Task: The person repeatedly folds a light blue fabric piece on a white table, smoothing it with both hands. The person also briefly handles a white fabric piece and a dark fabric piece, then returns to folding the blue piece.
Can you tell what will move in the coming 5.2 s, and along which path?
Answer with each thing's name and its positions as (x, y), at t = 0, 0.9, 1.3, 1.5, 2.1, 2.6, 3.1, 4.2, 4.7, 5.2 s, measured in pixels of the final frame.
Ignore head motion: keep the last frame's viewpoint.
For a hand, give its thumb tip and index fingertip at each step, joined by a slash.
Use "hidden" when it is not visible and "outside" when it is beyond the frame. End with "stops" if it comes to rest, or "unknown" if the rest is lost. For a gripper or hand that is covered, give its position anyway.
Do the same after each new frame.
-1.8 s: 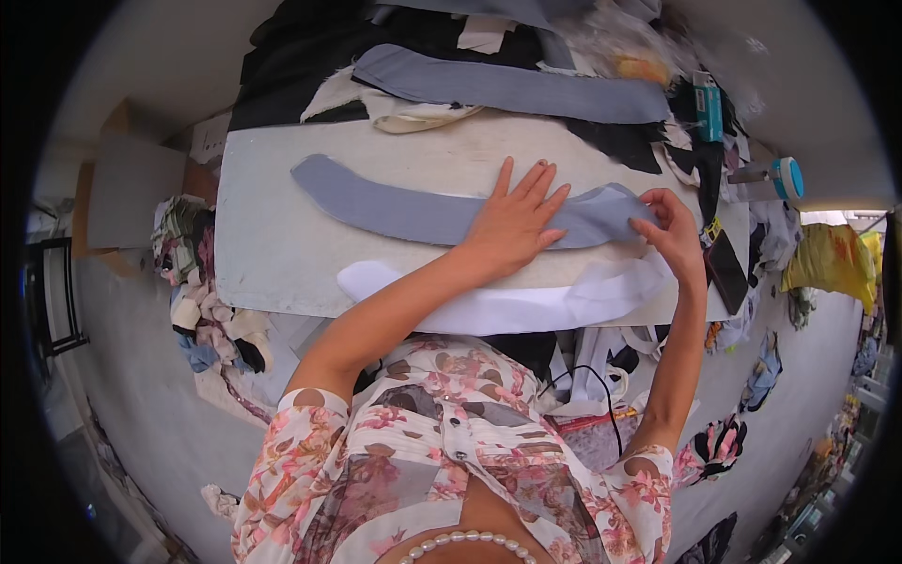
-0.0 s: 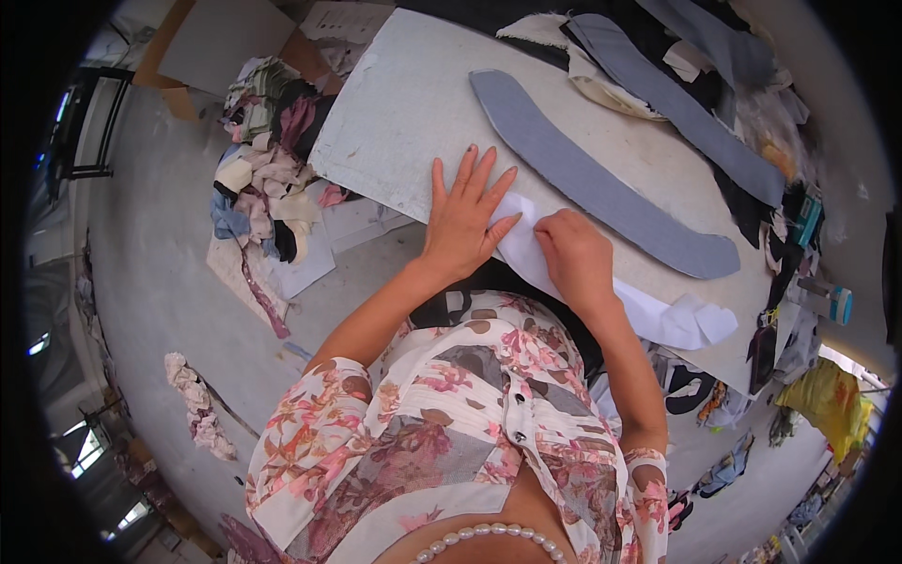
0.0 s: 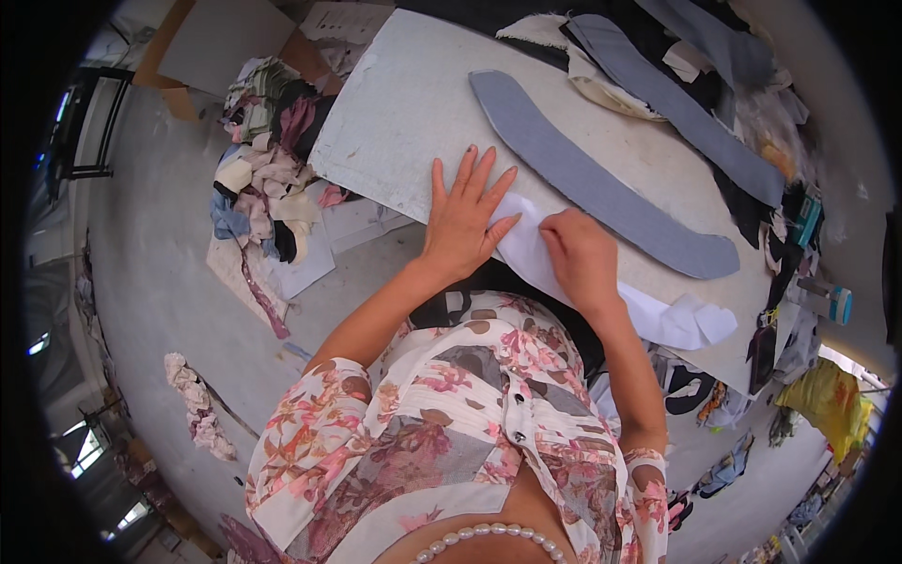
sheer white interfacing strip: (567, 289) (648, 245) (651, 244) (590, 210) (588, 192) (603, 202) (612, 211) (623, 217) (621, 207) (621, 207)
left hand: (511, 217)/(513, 172) (602, 153)/(607, 158) (579, 146)/(579, 145) (503, 118)/(496, 122) (481, 88)/(468, 78) (549, 118)/(547, 74) (615, 190)/(628, 144) unknown
right hand: (548, 231)/(550, 228) (692, 303)/(695, 264) (725, 336)/(738, 306) (674, 279)/(683, 252) (661, 242)/(668, 217) (662, 243)/(670, 216) (668, 241)/(681, 210) (723, 252)/(738, 240) (725, 184)/(725, 187) (607, 48)/(612, 46)

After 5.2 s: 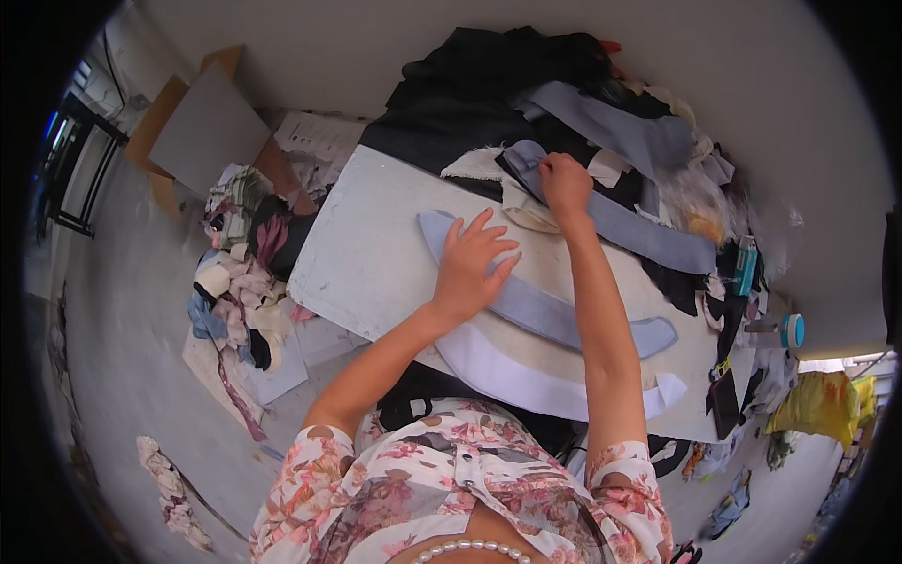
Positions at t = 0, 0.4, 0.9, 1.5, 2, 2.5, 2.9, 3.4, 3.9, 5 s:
curved blue fabric strip: (617, 223) (630, 229) (622, 214) (532, 322) (528, 306) (533, 312) (536, 316) (530, 311) (512, 300) (527, 314)
left hand: (512, 261)/(515, 244) (542, 177)/(542, 179) (566, 149)/(565, 161) (437, 235)/(432, 238) (427, 218)/(419, 217) (480, 240)/(473, 203) (510, 273)/(508, 233) (505, 266)/(508, 232) (583, 329)/(594, 292) (581, 329)/(597, 298)
right hand: (539, 166)/(544, 163) (558, 173)/(560, 164) (678, 261)/(680, 244) (596, 367)/(606, 347) (587, 340)/(596, 321) (584, 339)/(594, 316) (597, 334)/(605, 312) (603, 326)/(613, 308) (603, 328)/(613, 309) (674, 329)/(684, 319)

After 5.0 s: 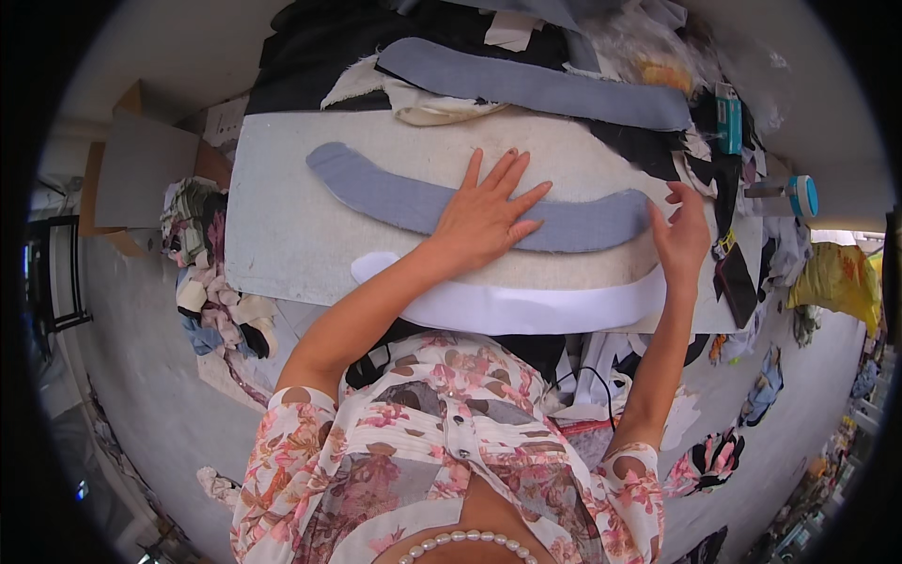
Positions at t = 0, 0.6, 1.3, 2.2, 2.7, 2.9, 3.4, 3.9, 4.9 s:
curved blue fabric strip: (482, 219) (477, 199) (477, 199) (477, 199) (477, 199) (477, 199) hidden hidden hidden
sheer white interfacing strip: (510, 310) (510, 310) (494, 301) (535, 253) (465, 238) (464, 218) (462, 212) (472, 216) (482, 219)
left hand: (536, 224)/(546, 183) (413, 184)/(414, 144) (396, 266)/(381, 228) (420, 210)/(431, 206) (336, 180)/(336, 185) (326, 159)/(325, 165) (331, 152)/(321, 151) (390, 160)/(385, 124) (461, 193)/(468, 156)
right hand: (656, 203)/(666, 189) (497, 258)/(503, 246) (425, 261)/(426, 256) (633, 300)/(633, 253) (555, 267)/(552, 230) (538, 243)/(536, 207) (533, 226)/(532, 193) (532, 220)/(534, 185) (557, 210)/(563, 178)

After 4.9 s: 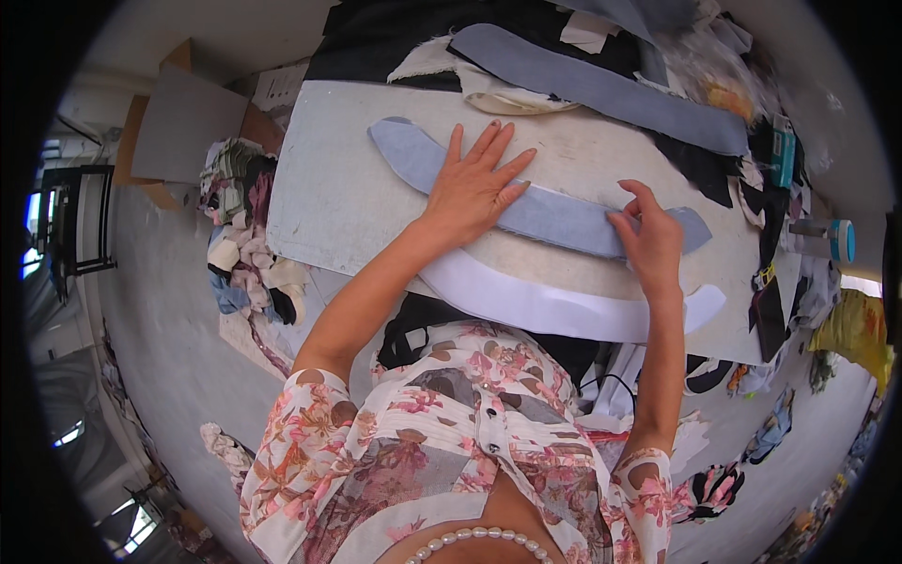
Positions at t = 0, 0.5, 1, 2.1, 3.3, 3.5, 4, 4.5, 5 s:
curved blue fabric strip: (603, 89) (603, 89) (603, 89) (603, 89) (599, 112) (599, 97) (599, 99) (585, 88) (602, 92)
left hand: (521, 187)/(532, 151) (595, 230)/(606, 182) (591, 230)/(607, 190) (559, 155)/(575, 125) (535, 89)/(538, 70) (529, 71)/(521, 43) (506, 85)/(513, 59) (488, 40)/(477, 36) (485, 30)/(482, 30)
right hand: (613, 217)/(622, 186) (649, 234)/(657, 201) (684, 231)/(699, 203) (625, 103)/(628, 87) (641, 131)/(639, 116) (652, 112)/(655, 89) (652, 111)/(650, 94) (612, 84)/(614, 73) (515, 70)/(525, 58)

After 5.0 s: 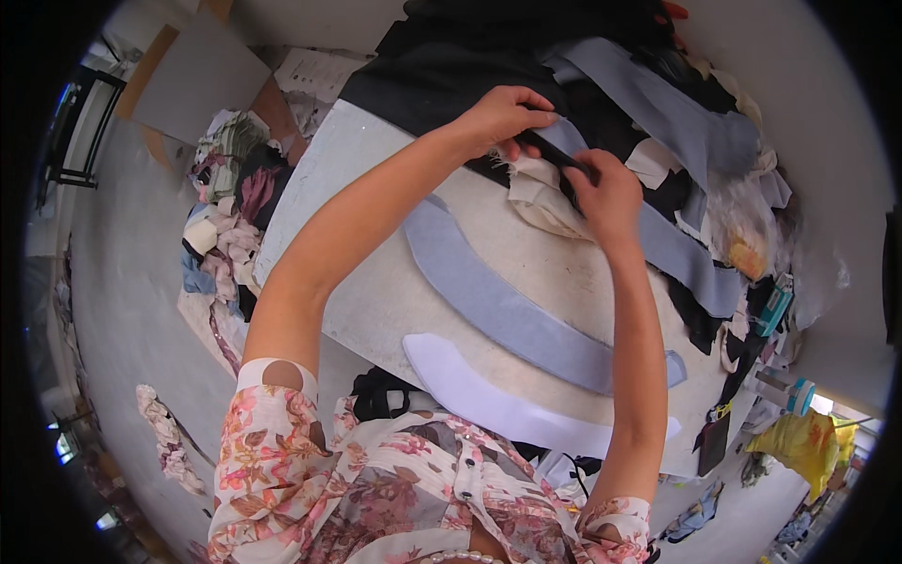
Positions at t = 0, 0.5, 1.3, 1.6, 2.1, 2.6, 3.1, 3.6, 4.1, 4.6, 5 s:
curved blue fabric strip: (641, 226) (637, 226) (631, 227) (631, 227) (632, 227) (637, 225) (636, 225) (637, 224) (659, 237) (660, 229) (702, 312)
left hand: (555, 120)/(547, 113) (571, 115)/(553, 113) (542, 140)/(549, 109) (540, 140)/(548, 110) (538, 139)/(547, 108) (534, 112)/(547, 102) (552, 150)/(561, 113) (554, 141)/(550, 129) (578, 154)/(581, 143) (634, 153)/(630, 143) (599, 179)/(594, 169)
right hand: (565, 172)/(579, 161) (594, 162)/(584, 169) (607, 164)/(595, 169) (608, 163)/(596, 169) (606, 167)/(593, 165) (592, 193)/(577, 154) (591, 185)/(577, 147) (587, 181)/(578, 144) (591, 175)/(588, 139) (681, 273)/(686, 262) (735, 410)/(746, 398)

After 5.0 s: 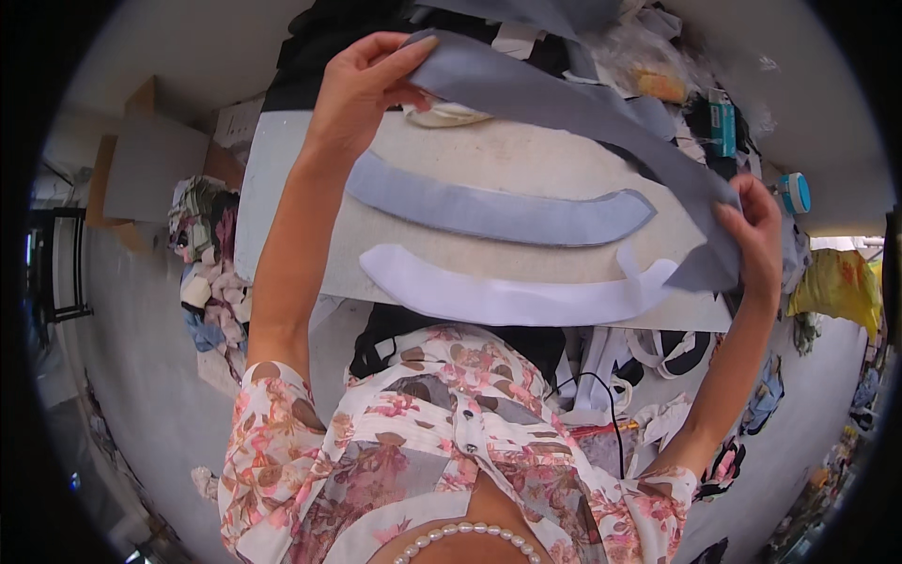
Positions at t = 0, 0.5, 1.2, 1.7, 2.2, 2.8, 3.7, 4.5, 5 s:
curved blue fabric strip: (599, 113) (485, 228) (481, 226) (481, 226) (480, 225) (493, 230) (485, 227) (495, 217) (495, 217)
sheer white interfacing strip: (507, 300) (507, 300) (507, 300) (507, 300) (507, 300) (507, 300) (507, 300) (507, 300) (554, 303)
left hand: (423, 46)/(426, 48) (348, 162)/(349, 164) (341, 155)/(334, 154) (375, 159)/(373, 130) (389, 157)/(383, 123) (470, 200)/(482, 166) (558, 233)/(567, 188) (551, 228)/(563, 185) (488, 307)/(520, 271)
right hand: (715, 208)/(723, 196) (561, 267)/(573, 253) (545, 247)/(555, 231) (551, 231)/(559, 219) (551, 221)/(556, 208) (569, 221)/(579, 201) (630, 215)/(640, 191) (647, 224)/(655, 219) (659, 274)/(663, 278)

